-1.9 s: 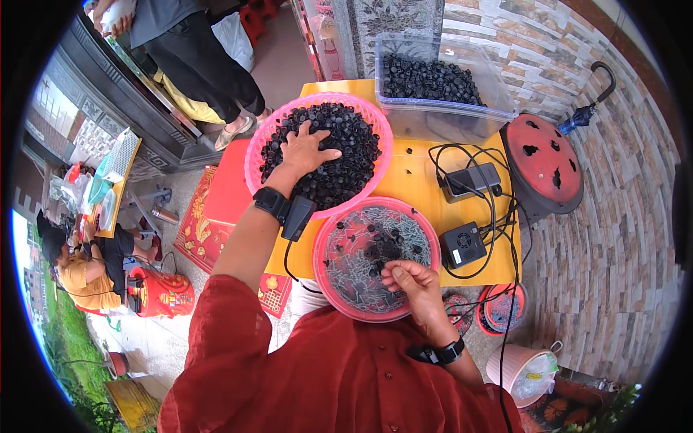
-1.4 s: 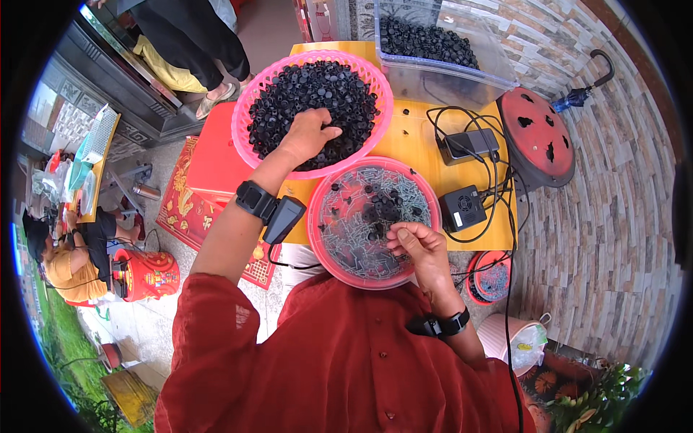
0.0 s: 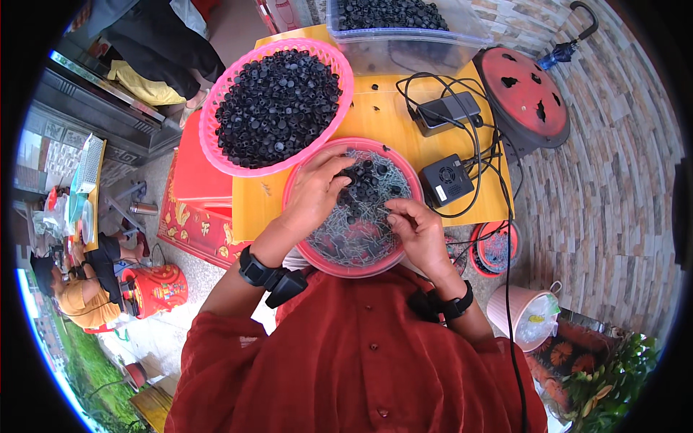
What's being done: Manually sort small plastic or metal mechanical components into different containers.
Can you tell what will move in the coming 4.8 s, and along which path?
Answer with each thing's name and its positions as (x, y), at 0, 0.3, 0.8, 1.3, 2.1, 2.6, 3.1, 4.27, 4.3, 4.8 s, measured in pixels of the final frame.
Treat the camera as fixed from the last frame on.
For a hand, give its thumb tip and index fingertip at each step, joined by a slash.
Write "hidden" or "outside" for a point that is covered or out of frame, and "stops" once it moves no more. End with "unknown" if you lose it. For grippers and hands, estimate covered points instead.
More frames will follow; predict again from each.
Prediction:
small black plastic cap: hidden hidden (357, 208) hidden hidden (366, 211) (369, 198) hidden hidden hidden
left hand: (346, 177)/(352, 160) (341, 207)/(336, 198) (351, 209)/(357, 197) (367, 219)/(364, 222) (360, 202)/(363, 206) (360, 200)/(361, 202) (358, 200)/(364, 194) (371, 215)/(369, 210) (371, 214)/(368, 209) (356, 169)/(359, 152)
right hand: (391, 220)/(390, 207) (390, 217)/(383, 209) (371, 222)/(371, 214) (370, 226)/(373, 217) (372, 217)/(372, 206) (367, 217)/(370, 205) (389, 210)/(385, 197) (382, 223)/(377, 212) (383, 223)/(378, 212) (406, 215)/(405, 203)

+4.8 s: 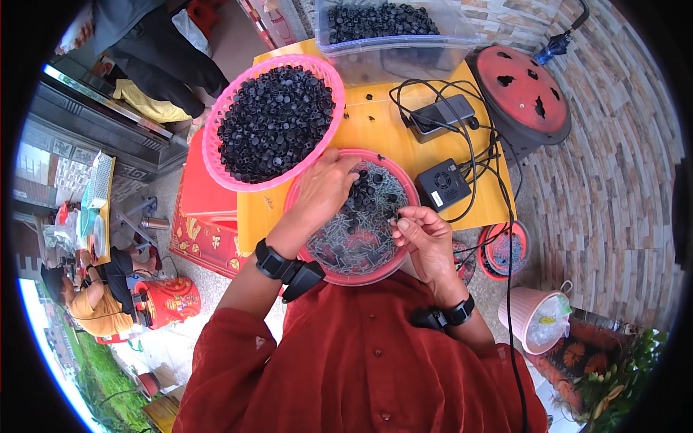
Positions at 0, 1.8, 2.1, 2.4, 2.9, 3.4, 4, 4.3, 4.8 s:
small black plastic cap: hidden (366, 221) (363, 224) (364, 224) (361, 236) (337, 70) hidden hidden hidden
left hand: (353, 180)/(355, 163) (361, 224)/(367, 211) (357, 226)/(363, 216) (357, 228)/(364, 220) (354, 236)/(360, 228) (327, 70)/(326, 67) (361, 124)/(359, 121) (326, 225)/(321, 213) (331, 205)/(329, 192)
right hand: (403, 222)/(401, 210) (377, 225)/(375, 218) (375, 228)/(371, 222) (370, 228)/(370, 216) (361, 239)/(357, 219) (372, 232)/(369, 226) (384, 214)/(388, 202) (383, 227)/(387, 219) (383, 222)/(383, 213)

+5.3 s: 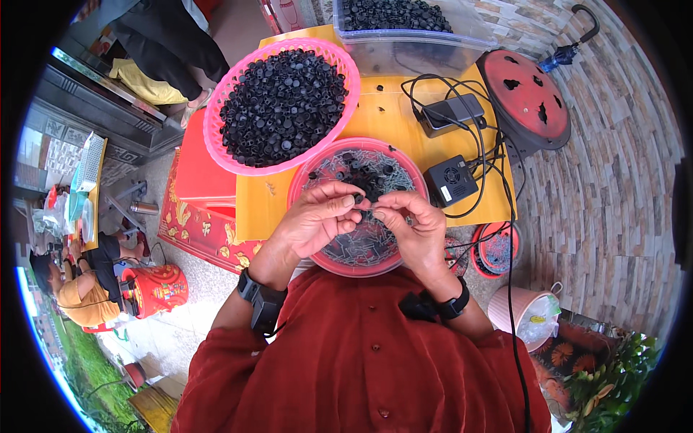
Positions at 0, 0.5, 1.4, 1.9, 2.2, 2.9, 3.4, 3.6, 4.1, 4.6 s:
small black plastic cap: (358, 198) (369, 206) (337, 208) (354, 206) (359, 207) (361, 204) (364, 205) (364, 205) (366, 207) (368, 209)
small black plastic cap: hidden hidden (395, 173) (370, 209) (373, 209) (378, 206) (380, 206) (378, 208) stops
left hand: (348, 198)/(359, 190) (358, 208)/(365, 202) (327, 209)/(336, 200) (342, 210)/(348, 197) (349, 211)/(352, 199) (351, 209)/(355, 195) (354, 210)/(357, 195) (354, 210)/(358, 195) (356, 213)/(359, 198) (362, 215)/(363, 201)
right hand: (379, 211)/(382, 201) (386, 213)/(386, 210) (399, 176)/(397, 161) (370, 220)/(369, 200) (374, 220)/(369, 199) (381, 217)/(383, 196) (382, 219)/(383, 198) (381, 221)/(383, 201) stops

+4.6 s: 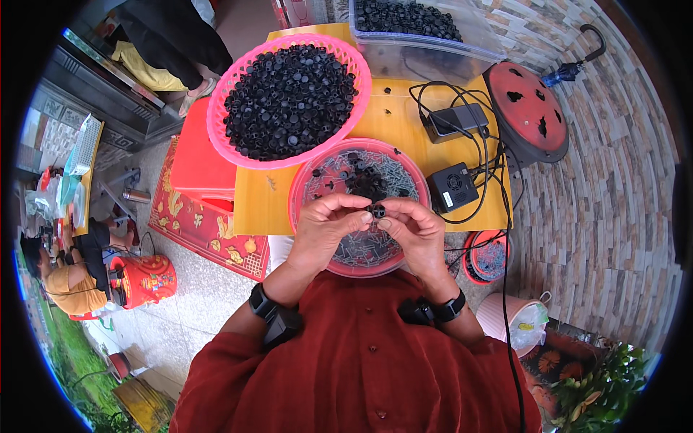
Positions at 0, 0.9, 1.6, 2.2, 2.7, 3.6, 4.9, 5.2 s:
small black plastic cap: (371, 209) (372, 211) (372, 216) (373, 218) (373, 220) (378, 231) (375, 239) (375, 229)
small black plastic cap: (379, 211) hidden (378, 217) (379, 218) (376, 221) (380, 232) hidden hidden
left hand: (366, 215)/(367, 201) (367, 218)/(368, 203) (366, 221)/(369, 209) (366, 221)/(370, 216) (369, 225)/(371, 209) (378, 238)/(376, 223) stops

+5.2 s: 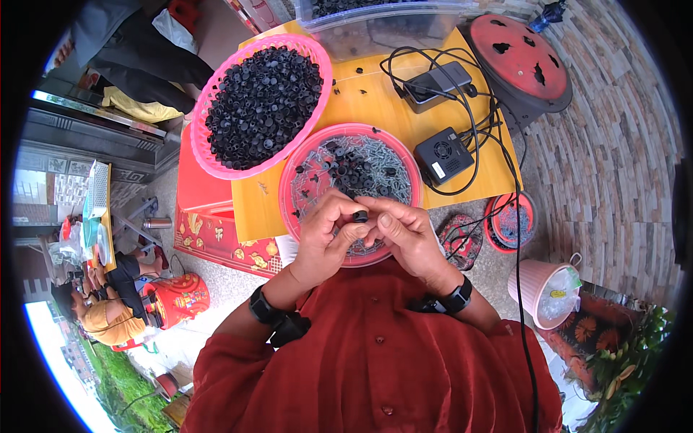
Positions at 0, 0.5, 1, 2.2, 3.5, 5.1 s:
small black plastic cap: hidden (363, 222) (362, 222) (370, 204) (362, 220) hidden
left hand: (366, 229)/(361, 216) (366, 230)/(359, 211) (365, 233)/(358, 214) (347, 204)/(360, 193) (352, 220)/(359, 211) (354, 224)/(362, 215)
right hand: (375, 224)/(359, 202) (374, 226)/(366, 219) (371, 222)/(365, 224) (376, 214)/(379, 204) (368, 224)/(365, 203) (368, 225)/(357, 204)

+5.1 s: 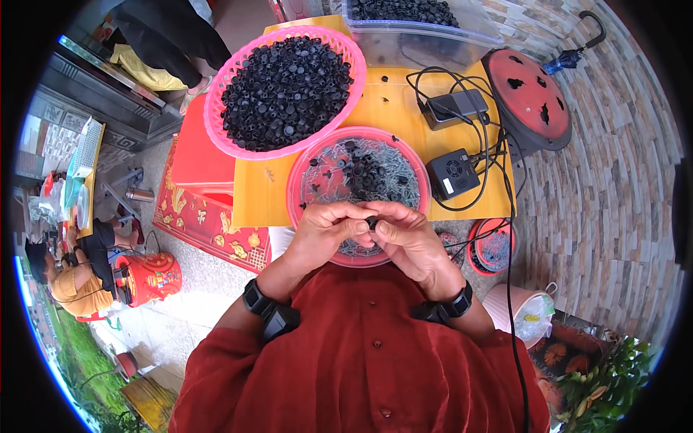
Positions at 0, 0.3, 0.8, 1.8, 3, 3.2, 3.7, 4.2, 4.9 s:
small black plastic cap: hidden hidden hidden hidden (365, 197) (373, 191) (382, 197) (387, 202) (386, 203)
thin metal pin: hidden hidden hidden hidden hidden (356, 194) (373, 193) (379, 195) hidden
left hand: (364, 223)/(373, 216) (364, 223)/(373, 214) (367, 220)/(373, 213) (396, 65)/(395, 65) (336, 195)/(338, 199) (351, 196)/(349, 196) (368, 195)/(366, 192) (371, 203)/(371, 197) (374, 203)/(381, 197)
right hand: (381, 225)/(371, 204) (383, 223)/(372, 203) (380, 213)/(370, 196) (391, 208)/(395, 195) (368, 199)/(369, 191) (380, 192)/(376, 188) (385, 202)/(383, 187) (386, 213)/(388, 197) (392, 208)/(391, 196)

